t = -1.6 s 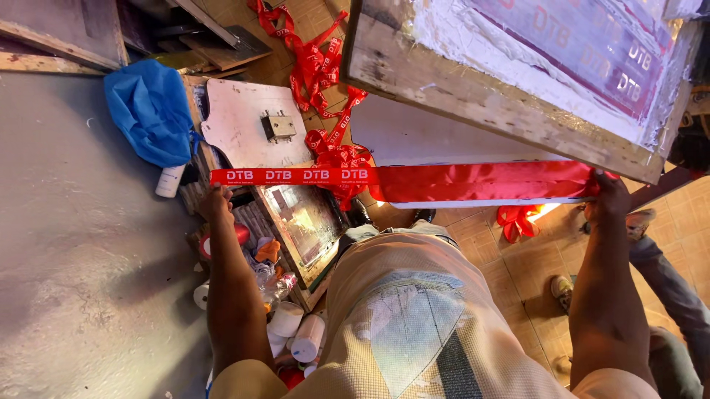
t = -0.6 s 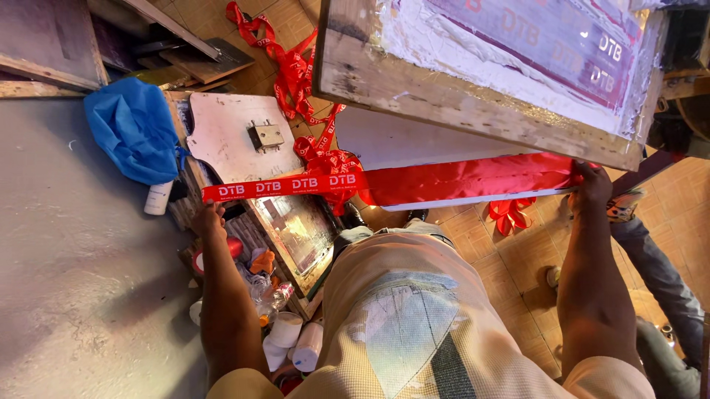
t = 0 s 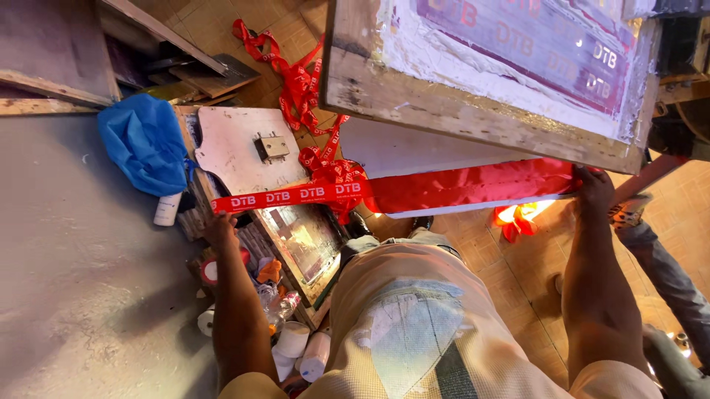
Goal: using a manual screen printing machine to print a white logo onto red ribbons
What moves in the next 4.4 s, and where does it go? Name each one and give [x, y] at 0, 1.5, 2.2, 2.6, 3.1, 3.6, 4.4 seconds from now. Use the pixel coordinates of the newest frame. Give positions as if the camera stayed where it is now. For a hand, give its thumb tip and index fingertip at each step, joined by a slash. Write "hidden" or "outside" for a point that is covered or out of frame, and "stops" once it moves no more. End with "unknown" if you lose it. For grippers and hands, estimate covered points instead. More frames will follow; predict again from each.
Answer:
wooden printing screen frame: [499, 55] outside [474, 103] [454, 149] [447, 148] [448, 137] [448, 132]
small dark squeegee: [663, 9] [663, 9] [663, 9] [610, 86] [540, 99] [553, 127] [529, 156]
red satin logo ribbon: [438, 182] [456, 178] hidden hidden hidden hidden hidden
left hand: [228, 215]/[226, 213] [419, 197]/[420, 209] [339, 181]/[342, 208] [347, 220]/[340, 214] [347, 208]/[350, 217] [353, 201]/[359, 211] [348, 200]/[358, 209]
right hand: [575, 169]/[581, 168] [524, 133]/[549, 130] [535, 238]/[540, 222] [617, 101]/[642, 93] [533, 112]/[545, 108] [556, 129]/[560, 133] [526, 165]/[537, 157]

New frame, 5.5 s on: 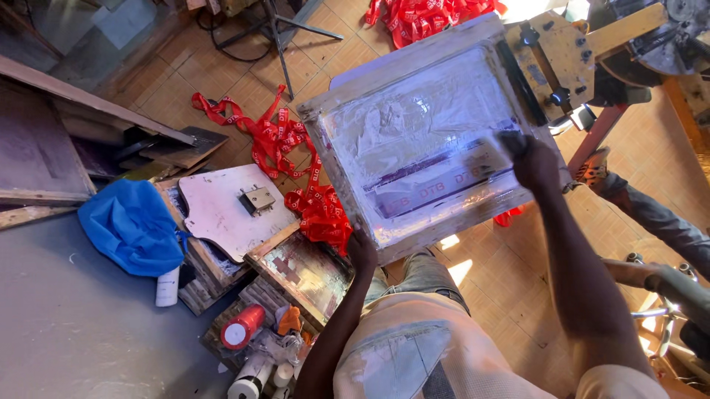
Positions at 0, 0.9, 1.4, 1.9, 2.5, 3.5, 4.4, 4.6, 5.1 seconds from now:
wooden printing screen frame: [424, 141] [428, 140] [423, 140] [423, 132] [428, 134] [430, 132] [489, 87] [515, 73] [504, 88]
small dark squeegee: [503, 149] [367, 206] [524, 139] [459, 159] [370, 200] [511, 92] [610, 25] stops
left hand: [354, 223]/[366, 235] [364, 229]/[365, 232] [358, 225]/[367, 232] [358, 220]/[364, 232] [361, 220]/[367, 233] [359, 235]/[360, 248] [376, 226]/[381, 244] [388, 224]/[391, 232] [379, 226]/[388, 222]
right hand: [513, 160]/[517, 144] [379, 218]/[380, 209] [524, 144]/[534, 141] [469, 177]/[473, 174] [382, 217]/[384, 207] [514, 93]/[526, 80] [547, 186]/[552, 184] [551, 172]/[561, 167] [546, 154]/[558, 147]

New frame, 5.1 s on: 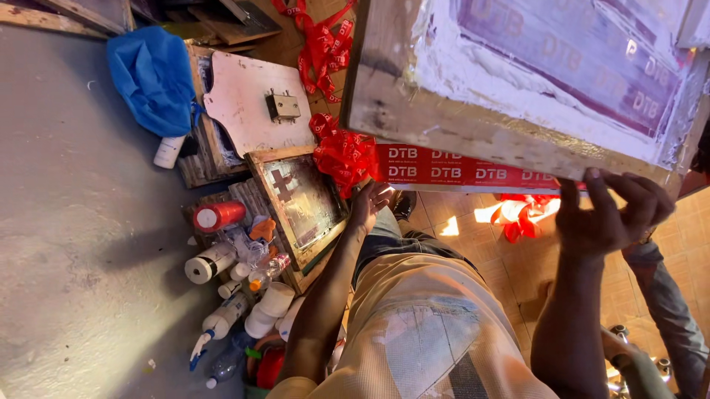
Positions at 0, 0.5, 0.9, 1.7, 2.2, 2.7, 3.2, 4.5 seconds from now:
wooden printing screen frame: [538, 55] [545, 51] [535, 36] stops
red satin logo ribbon: [466, 176] [466, 176] [489, 175] [513, 184] [479, 181] [478, 176] [475, 176] [473, 173]
left hand: [373, 180]/[384, 181] [378, 179]/[384, 178] [375, 177]/[380, 175] [384, 167]/[385, 169] [263, 177]/[265, 171] [232, 175]/[232, 171] [229, 178]/[231, 172] [238, 178]/[236, 172]
right hand: [565, 175]/[585, 174] [641, 186]/[648, 188] [611, 175]/[583, 175] outside [622, 185]/[631, 185] [594, 178]/[604, 187] stops

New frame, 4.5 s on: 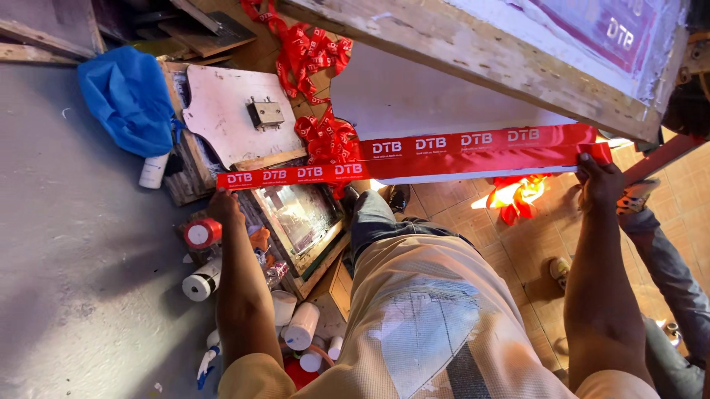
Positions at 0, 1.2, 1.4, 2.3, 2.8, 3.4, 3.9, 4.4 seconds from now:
red satin logo ribbon: [460, 162] [462, 153] [458, 139] stops
red satin logo ribbon: [472, 141] [472, 141] [472, 141] [461, 142] [470, 138] [466, 151] [436, 142] [434, 141]
left hand: [225, 191]/[223, 185] [408, 188]/[403, 179] [395, 186]/[388, 166] [343, 155]/[347, 154] [361, 159]/[361, 162] [277, 159]/[278, 156] [220, 176]/[219, 172] [211, 172]/[213, 167]
right hand: [580, 152]/[591, 159] [442, 179]/[452, 166] [469, 177]/[476, 167] [582, 146]/[583, 141] [608, 161]/[610, 173] [655, 173]/[651, 158] [590, 148]/[603, 128] [577, 169]/[576, 160]

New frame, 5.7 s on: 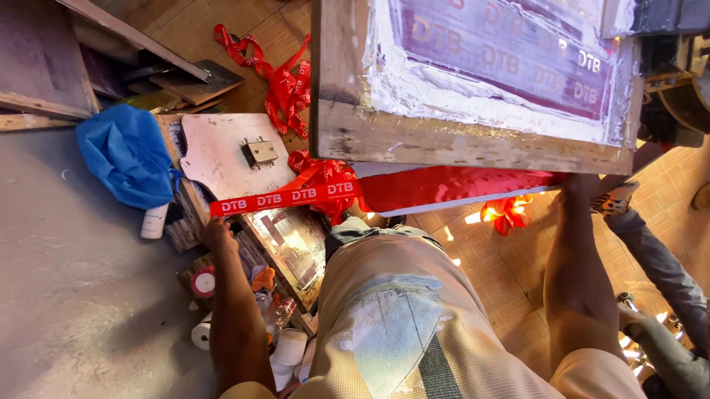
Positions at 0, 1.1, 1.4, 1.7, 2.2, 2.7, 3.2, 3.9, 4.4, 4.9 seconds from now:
wooden printing screen frame: [483, 55] [483, 55] [483, 55] outside [484, 78] [465, 143] [441, 148] [444, 136] stops
small dark squeegee: [655, 17] [655, 17] [655, 17] [655, 17] [655, 17] [655, 17] [560, 117] [549, 154] [522, 171] [481, 174]
red satin logo ribbon: [438, 181] [477, 193] [477, 193] [477, 193] hidden hidden hidden hidden hidden hidden
left hand: [216, 218]/[217, 216] [364, 215]/[360, 199] [359, 213]/[353, 232] [356, 213]/[361, 221] [322, 207]/[331, 214] [359, 242]/[351, 265] [344, 230]/[346, 232] [345, 220]/[351, 226] [345, 213]/[350, 217] [345, 214]/[351, 221]
right hand: [554, 153]/[556, 156] [500, 172]/[511, 159] [454, 177]/[468, 184] [488, 154]/[495, 152] [494, 241]/[505, 234] [455, 289]/[465, 278] [578, 117]/[606, 110] [537, 166]/[548, 161] [531, 180]/[531, 176] [476, 188]/[484, 185]

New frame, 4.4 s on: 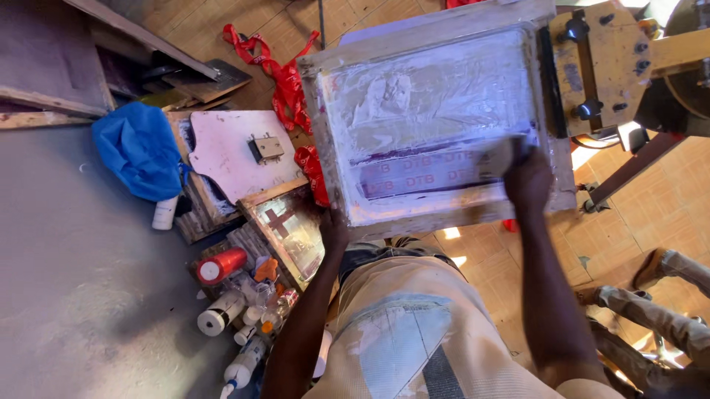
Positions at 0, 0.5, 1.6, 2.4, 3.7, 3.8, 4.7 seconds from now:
wooden printing screen frame: [430, 122] [438, 121] [434, 122] [439, 118] [433, 123] [435, 122] [493, 80]
small dark squeegee: [510, 154] [464, 158] [531, 146] [357, 173] [523, 103] [530, 107] [530, 107]
left hand: [333, 197]/[340, 203] [334, 199]/[342, 207] [333, 204]/[339, 213] [332, 199]/[337, 215] [329, 218]/[334, 234] [328, 216]/[332, 235] [359, 198]/[368, 213]
right hand: [518, 161]/[519, 159] [463, 172]/[472, 169] [532, 151]/[546, 149] [370, 191]/[375, 182] [517, 118]/[540, 97] [491, 145]/[504, 131] [483, 217]/[479, 220]

